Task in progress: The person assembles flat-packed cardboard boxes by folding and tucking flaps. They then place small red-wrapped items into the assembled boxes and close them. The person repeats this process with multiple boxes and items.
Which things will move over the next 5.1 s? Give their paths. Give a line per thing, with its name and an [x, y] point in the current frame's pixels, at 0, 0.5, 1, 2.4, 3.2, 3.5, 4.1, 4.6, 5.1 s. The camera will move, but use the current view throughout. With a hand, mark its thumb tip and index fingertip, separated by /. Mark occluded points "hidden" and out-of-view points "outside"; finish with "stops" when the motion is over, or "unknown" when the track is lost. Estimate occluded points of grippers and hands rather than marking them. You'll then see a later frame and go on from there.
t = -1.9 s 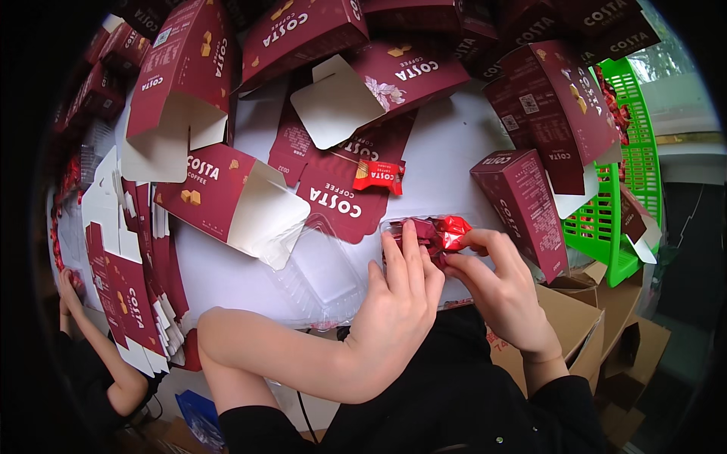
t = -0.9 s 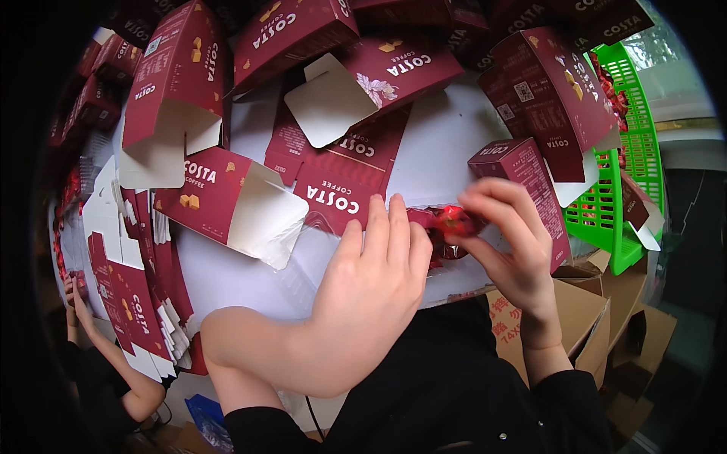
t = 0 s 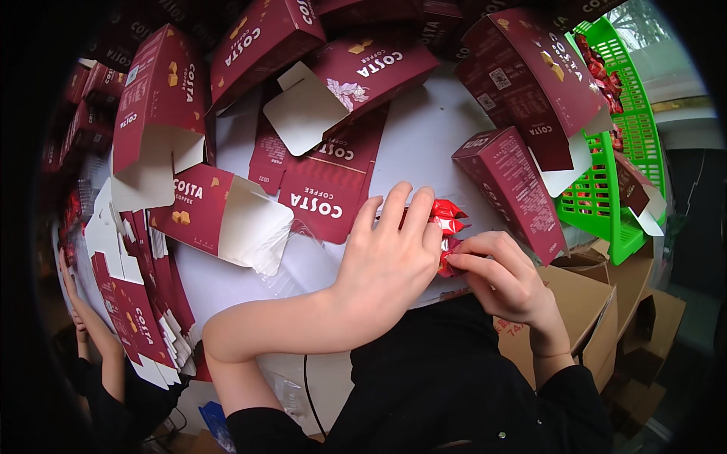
clear plastic tray of candies: [445, 244] [446, 247] [444, 241] [454, 295] [492, 302] [509, 274] [496, 240] [476, 214] [470, 204]
red wrapped candy: [448, 215] [450, 219] [448, 212] [478, 276] [514, 280] [532, 260] [518, 227] [479, 194] [477, 185]
maroon Costa box: [511, 193] [511, 193] [511, 193] [511, 193] [461, 196] [437, 202] [428, 206] stops
left hand: [422, 252]/[418, 227] [413, 254]/[416, 236] [410, 247]/[411, 228] [382, 222]/[411, 179] [427, 194]/[458, 139] [421, 211]/[448, 132] [395, 244]/[470, 159] [411, 238]/[474, 150] [407, 237]/[467, 142]
right hand: [466, 271]/[454, 254] [466, 275]/[451, 259] [462, 266]/[454, 251] [473, 314]/[489, 254] [502, 316]/[533, 268] [514, 297]/[552, 243] [504, 266]/[541, 201] [473, 262]/[518, 188] [466, 218]/[470, 190]

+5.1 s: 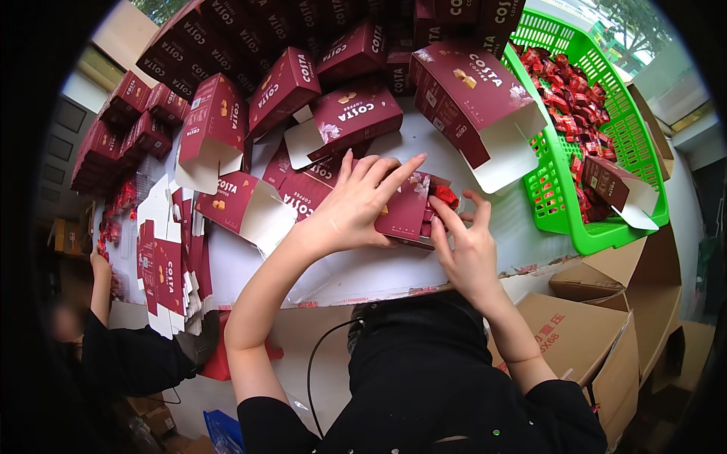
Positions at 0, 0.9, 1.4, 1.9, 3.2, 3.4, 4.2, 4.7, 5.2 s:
clear plastic tray of candies: [437, 211] [416, 166] [368, 182] [375, 178] hidden hidden hidden hidden hidden
red wrapped candy: [445, 196] [413, 155] hidden hidden hidden hidden hidden hidden hidden
maroon Costa box: [398, 207] [389, 177] [366, 165] [366, 156] [368, 174] [367, 178] [360, 183] [363, 187] [366, 184]
left hand: [387, 240]/[420, 156] [396, 217]/[373, 124] [381, 219]/[326, 147] [353, 188]/[356, 162] [348, 207]/[348, 192] [342, 211]/[347, 198] [354, 211]/[352, 187] [371, 221]/[366, 195] [368, 223]/[364, 194]
right hand: [434, 223]/[436, 199] [406, 229]/[438, 178] [412, 190]/[392, 184] [401, 138]/[385, 123] [383, 202]/[390, 184] [382, 208]/[387, 189] [391, 217]/[375, 188] [372, 218]/[373, 200] [382, 219]/[374, 187]

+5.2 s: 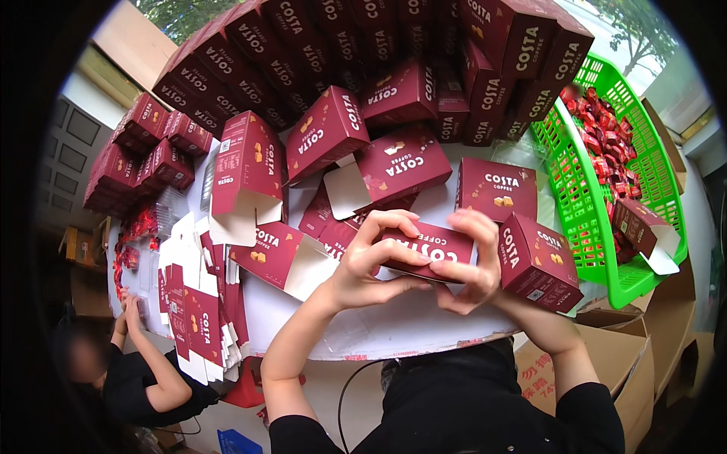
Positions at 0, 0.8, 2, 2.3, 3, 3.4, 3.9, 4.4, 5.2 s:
maroon Costa box: [425, 250] [407, 230] [446, 62] [447, 73] stops
maroon Costa box: [538, 263] [538, 263] [538, 263] [538, 263] [507, 271] [503, 176] [517, 180] stops
clear plastic tray: hidden [330, 338] [330, 338] [330, 338] [372, 315] [441, 280] [450, 289] [457, 303] [460, 303]
left hand: [423, 285]/[423, 261] [347, 201]/[344, 175] [409, 148]/[406, 122] [402, 160]/[401, 141] [361, 253]/[373, 240] [397, 258]/[422, 240] [424, 322]/[437, 255] [434, 327]/[450, 276] [436, 326]/[454, 281]
right hand: [437, 281]/[436, 257] [427, 289]/[446, 238] [424, 86]/[452, 72] [453, 100]/[461, 72] [523, 318]/[531, 244] [513, 225]/[529, 167] [605, 132]/[621, 130] [579, 133]/[598, 120] [556, 144]/[558, 118]

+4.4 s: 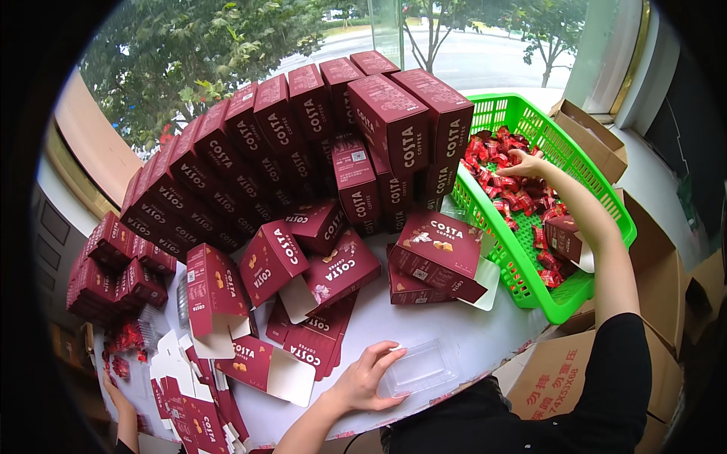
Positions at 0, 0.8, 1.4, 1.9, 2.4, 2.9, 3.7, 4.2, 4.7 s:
clear plastic tray: [418, 369] [421, 368] [413, 369] [419, 368] [423, 374] [431, 388] [429, 378] [424, 365] [428, 371]
handful of red wrapped candies: hidden hidden hidden hidden [501, 175] [478, 249] [364, 332] [365, 323] [365, 323]
red wrapped candy: hidden hidden hidden hidden hidden hidden hidden [388, 314] [398, 363]
left hand: [406, 393]/[404, 349] [407, 392]/[408, 352] [404, 391]/[405, 354] [408, 389]/[410, 354] [410, 393]/[416, 360] [416, 410]/[428, 370] [421, 401]/[423, 360] [413, 385]/[391, 350] [411, 390]/[412, 373]
right hand: [497, 176]/[514, 152] [479, 195]/[476, 169] [464, 192]/[467, 183] [474, 201]/[475, 192] [488, 195]/[487, 190] [471, 293]/[455, 259] [363, 339]/[341, 331] [407, 339]/[408, 331] [420, 360]/[413, 354]

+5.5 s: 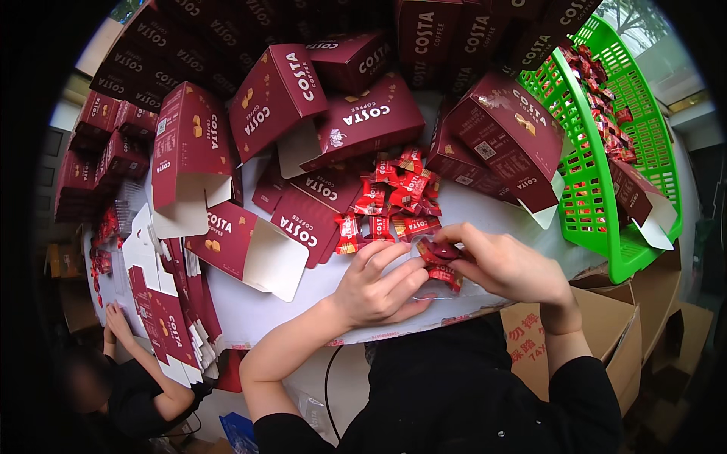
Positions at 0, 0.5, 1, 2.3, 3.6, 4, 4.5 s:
red wrapped candy: [441, 276] [440, 284] [432, 289] [429, 284] stops
red wrapped candy: [438, 249] [434, 265] [436, 273] stops
red wrapped candy: hidden [419, 225] [419, 225] [429, 257] stops
red wrapped candy: hidden hidden hidden [409, 207] [420, 242] stops
red wrapped candy: hidden hidden hidden [411, 220] [411, 220] [410, 217] [424, 207]
left hand: [424, 293]/[422, 273] [426, 291]/[431, 273] [425, 295]/[438, 272] [422, 289]/[450, 289] [420, 287]/[448, 284] [422, 288]/[450, 288] [425, 291]/[448, 291]
right hand: [454, 267]/[442, 238] [457, 275]/[438, 260] [455, 287]/[446, 267] [444, 265]/[437, 252] [444, 252]/[433, 243] [443, 224]/[427, 209] [447, 218]/[423, 195]

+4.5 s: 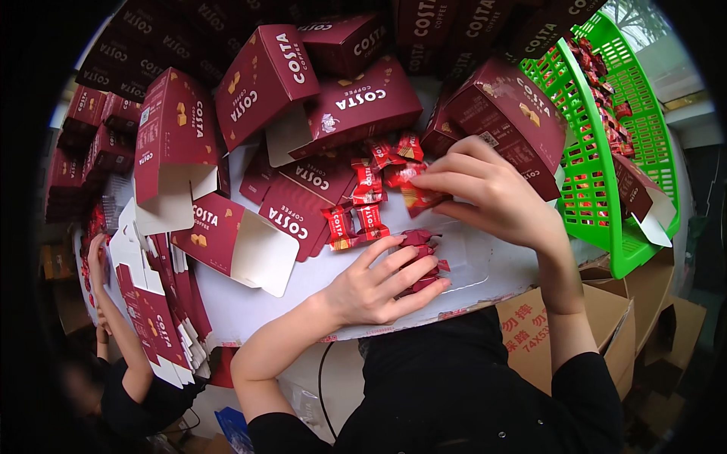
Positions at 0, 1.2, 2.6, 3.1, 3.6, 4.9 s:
clear plastic tray: [446, 261] [446, 264] [442, 258] [442, 257] [417, 251] [431, 258]
red wrapped candy: [423, 197] [446, 228] stops
red wrapped candy: [402, 175] [403, 177] [438, 248] [514, 302] [547, 322] hidden
left hand: [422, 284]/[446, 285] [411, 292]/[441, 284] [409, 287]/[438, 280] [405, 286]/[434, 280] [389, 273]/[416, 267] [402, 285]/[433, 279]
right hand: [445, 209]/[422, 184] [423, 191]/[431, 175] [461, 255]/[464, 251] [520, 313]/[519, 281] [541, 320]/[536, 309] [488, 211]/[485, 195]

